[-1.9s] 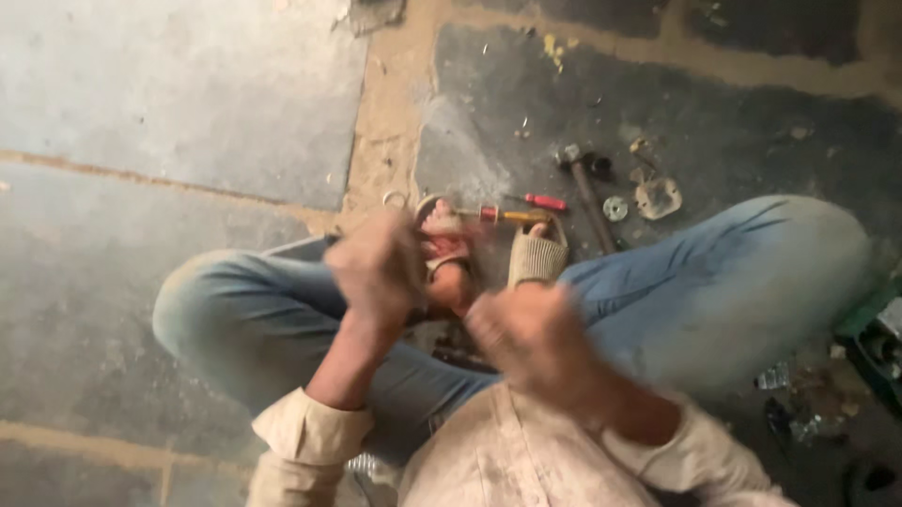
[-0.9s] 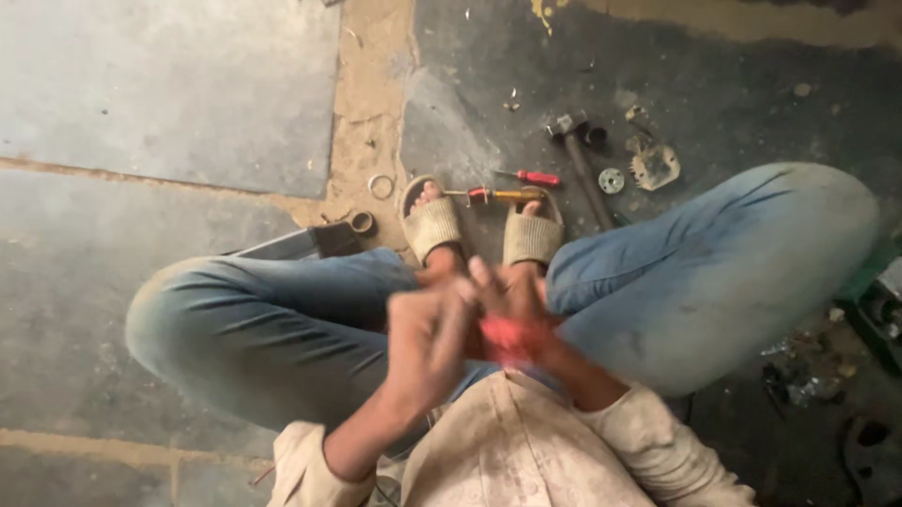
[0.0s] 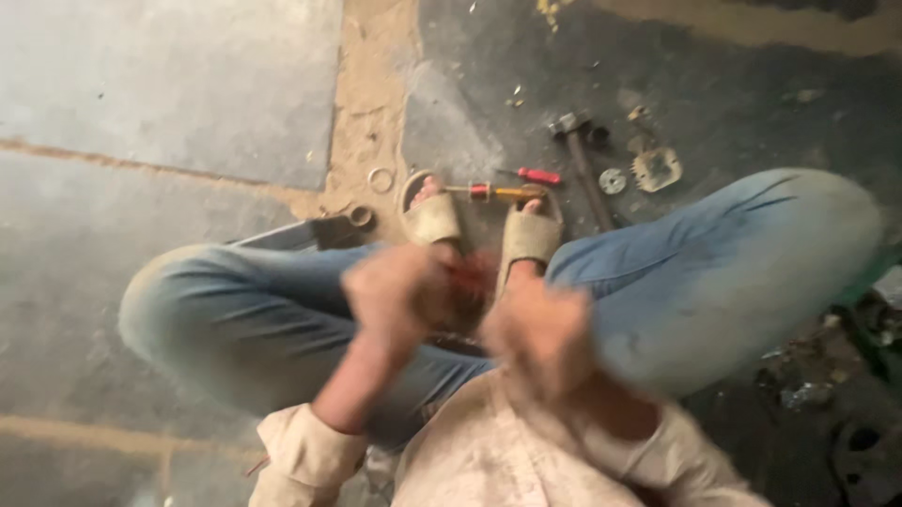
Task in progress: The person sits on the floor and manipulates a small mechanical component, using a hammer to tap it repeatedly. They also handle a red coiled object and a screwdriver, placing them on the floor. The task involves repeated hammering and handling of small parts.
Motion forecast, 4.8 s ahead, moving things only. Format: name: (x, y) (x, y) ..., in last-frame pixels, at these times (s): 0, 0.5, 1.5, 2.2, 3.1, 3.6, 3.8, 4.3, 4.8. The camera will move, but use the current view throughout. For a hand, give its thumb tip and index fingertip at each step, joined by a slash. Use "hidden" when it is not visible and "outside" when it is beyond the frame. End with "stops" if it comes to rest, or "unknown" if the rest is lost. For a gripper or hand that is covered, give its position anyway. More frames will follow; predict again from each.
red wire coil: (472, 277) (473, 347) (531, 382) (533, 400) (447, 265) (512, 391) (519, 386) (533, 376) (446, 283)
left hand: (448, 296)/(447, 290) (443, 290)/(434, 305) (505, 350)/(482, 350) (494, 370)/(470, 375) (411, 267)/(410, 290) (451, 319)/(451, 325) (455, 292)/(447, 309) (476, 330)/(467, 333) (401, 280)/(417, 307)
right hand: (477, 302)/(497, 319) (455, 268)/(469, 294) (484, 277)/(509, 295) (482, 270)/(501, 297) (494, 283)/(514, 301) (485, 257)/(499, 291) (482, 299)/(503, 309) (493, 247)/(507, 279) (464, 308)/(482, 328)

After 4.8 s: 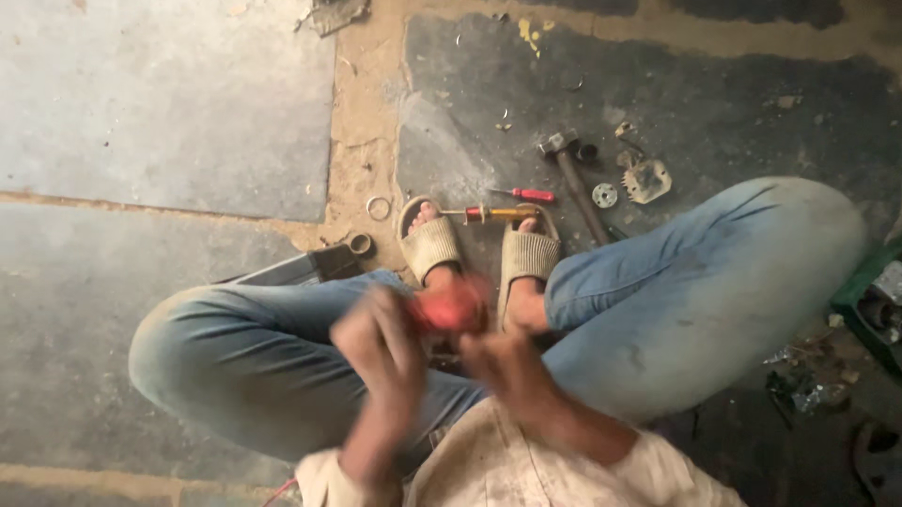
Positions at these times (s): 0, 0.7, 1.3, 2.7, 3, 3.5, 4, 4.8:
red wire coil: (448, 308) (442, 289) (433, 312) (523, 396) (475, 340) (514, 434) (428, 336) (441, 305)
left hand: (403, 308)/(420, 334) (440, 315)/(431, 331) (396, 322)/(400, 331) (492, 384)/(466, 377) (447, 340)/(436, 348) (464, 361)/(459, 375) (370, 311)/(384, 338) (390, 292)/(396, 317)
right hand: (467, 333)/(487, 352) (475, 371)/(494, 382) (449, 362)/(475, 376) (481, 292)/(504, 322) (492, 340)/(505, 360) (475, 296)/(486, 316) (462, 324)/(474, 340) (447, 302)/(470, 325)

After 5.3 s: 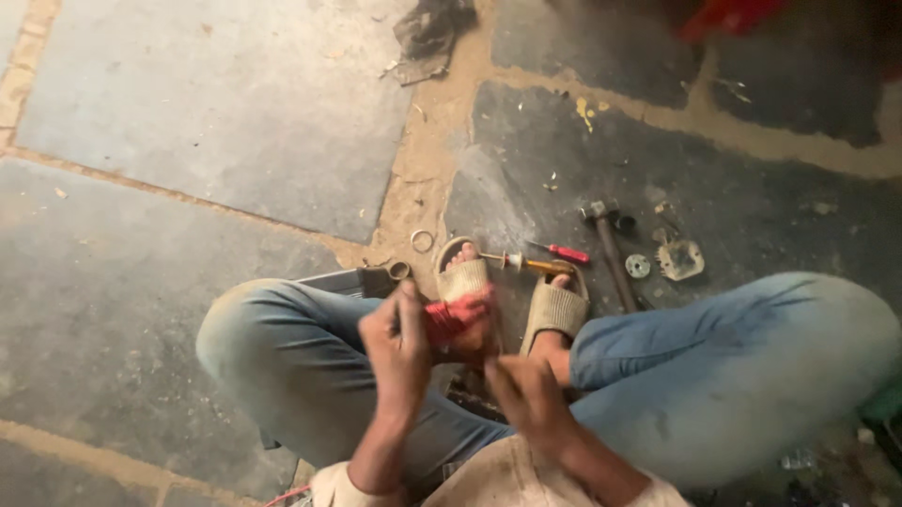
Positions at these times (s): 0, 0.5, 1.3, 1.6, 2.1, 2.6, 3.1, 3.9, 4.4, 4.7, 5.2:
red wire coil: (454, 317) (431, 316) (438, 348) (451, 366) (447, 339) (446, 337) (447, 336) (463, 342) (502, 371) (579, 359) (895, 445)
left hand: (414, 300)/(427, 329) (405, 320)/(399, 344) (415, 349)/(413, 367) (420, 359)/(422, 369) (421, 321)/(420, 345) (416, 313)/(412, 335) (434, 319)/(428, 339) (428, 319)/(443, 337) (474, 330)/(476, 366) (549, 350)/(543, 338) (512, 255)/(523, 234)
right hand: (490, 368)/(506, 388) (484, 377)/(503, 390) (467, 409)/(481, 420) (462, 378)/(486, 401) (471, 417)/(487, 428) (476, 427)/(497, 435) (494, 407)/(509, 412) (494, 375)/(499, 386) (525, 364)/(517, 344) (582, 366)/(567, 345) outside/(890, 436)

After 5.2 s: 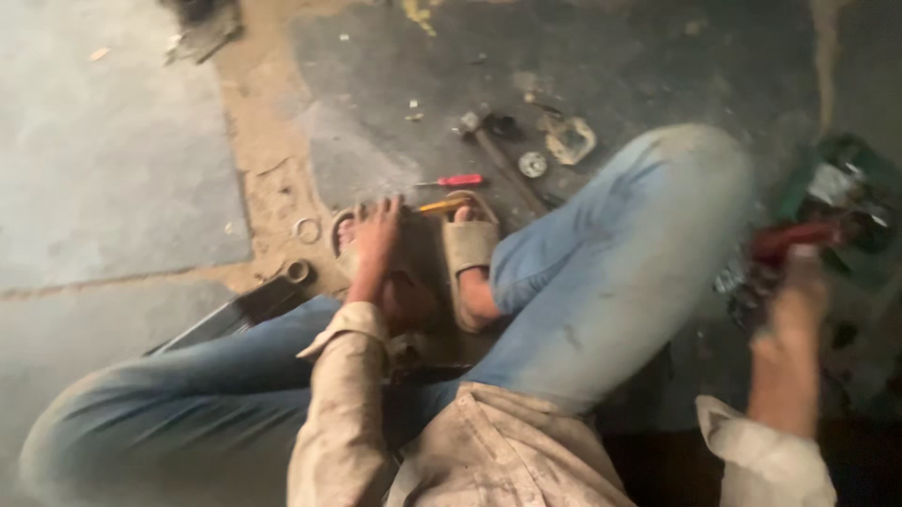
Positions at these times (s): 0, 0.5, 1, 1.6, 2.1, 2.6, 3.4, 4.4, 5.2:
red wire coil: (796, 239) (755, 239) (718, 238) stops
short yellow-handled screwdriver: (438, 206) (448, 165) (422, 152) hidden hidden (623, 172) hidden hidden hidden
small red screwdriver: (457, 180) (457, 180) (457, 180) (456, 154) (455, 129) (591, 151) (625, 148) (625, 148) hidden
metal motor bracket: (569, 139) (569, 139) (569, 139) (569, 139) (569, 139) (569, 139) (476, 179) (397, 197) (387, 196)
left hand: (399, 204)/(402, 177) (409, 180)/(420, 153) (440, 189)/(436, 161) (486, 169)/(475, 148) (463, 124)/(453, 120) (497, 186)/(488, 183) (500, 175)/(492, 155) (405, 192)/(376, 169) (406, 203)/(395, 177)
right hand: (814, 238)/(788, 237) (632, 205)/(639, 210) (597, 214)/(602, 220) (629, 238)/(634, 243) (591, 243)/(595, 248) (624, 236)/(627, 241) (553, 169)/(558, 173) (733, 249)/(735, 250) outside/(878, 245)

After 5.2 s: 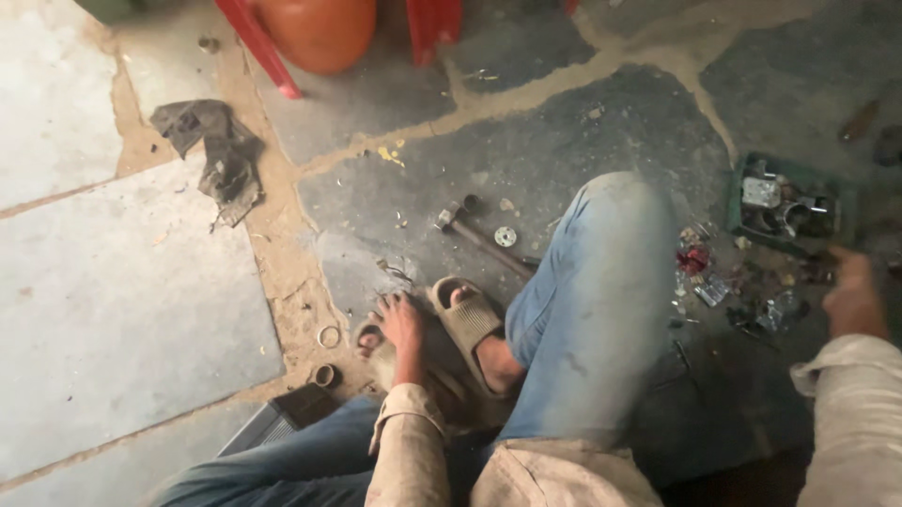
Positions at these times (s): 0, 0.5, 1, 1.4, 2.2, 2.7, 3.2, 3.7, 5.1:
left hand: (410, 290)/(397, 272) (410, 294)/(401, 289) (421, 289)/(400, 295) (418, 285)/(398, 287) stops
right hand: (838, 225)/(817, 222) (780, 284)/(826, 285) (803, 296)/(899, 319) (846, 240)/outside (862, 226)/outside unknown

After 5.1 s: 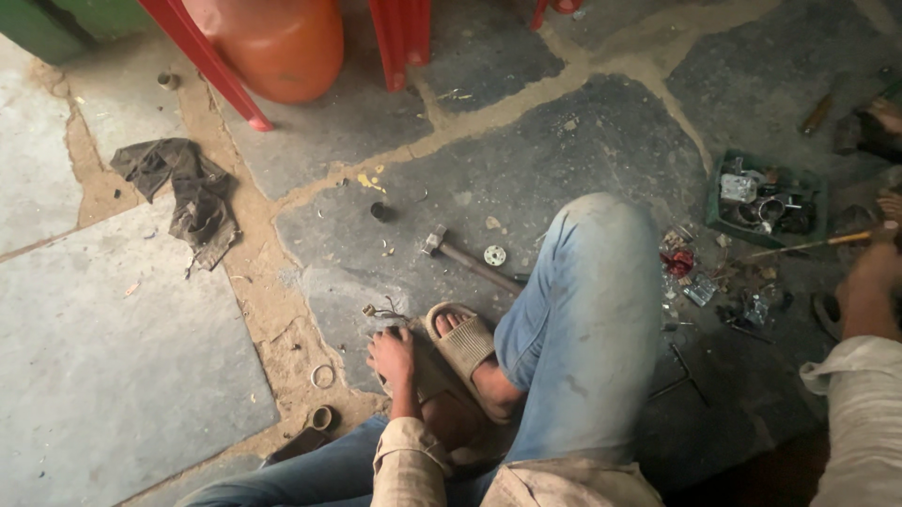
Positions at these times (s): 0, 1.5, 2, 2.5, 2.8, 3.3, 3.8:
metal motor bracket: (390, 327) (391, 328) (392, 327) (446, 303) (458, 326) (477, 215) (313, 376)
long yellow-handled screwdriver: (825, 242) (825, 214) (813, 221) hidden hidden hidden hidden
brown-handled screwdriver: (817, 114) hidden (787, 271) (668, 256) (601, 247) (493, 233) (361, 360)
left hand: (403, 316)/(385, 320) (402, 316)/(388, 320) (405, 313)/(384, 317) (464, 308)/(445, 288) (476, 322)/(461, 312) (473, 212)/(468, 204) (326, 355)/(313, 357)
right hand: (901, 194)/(887, 208) (869, 176)/(873, 178) (828, 193)/(833, 196) unknown

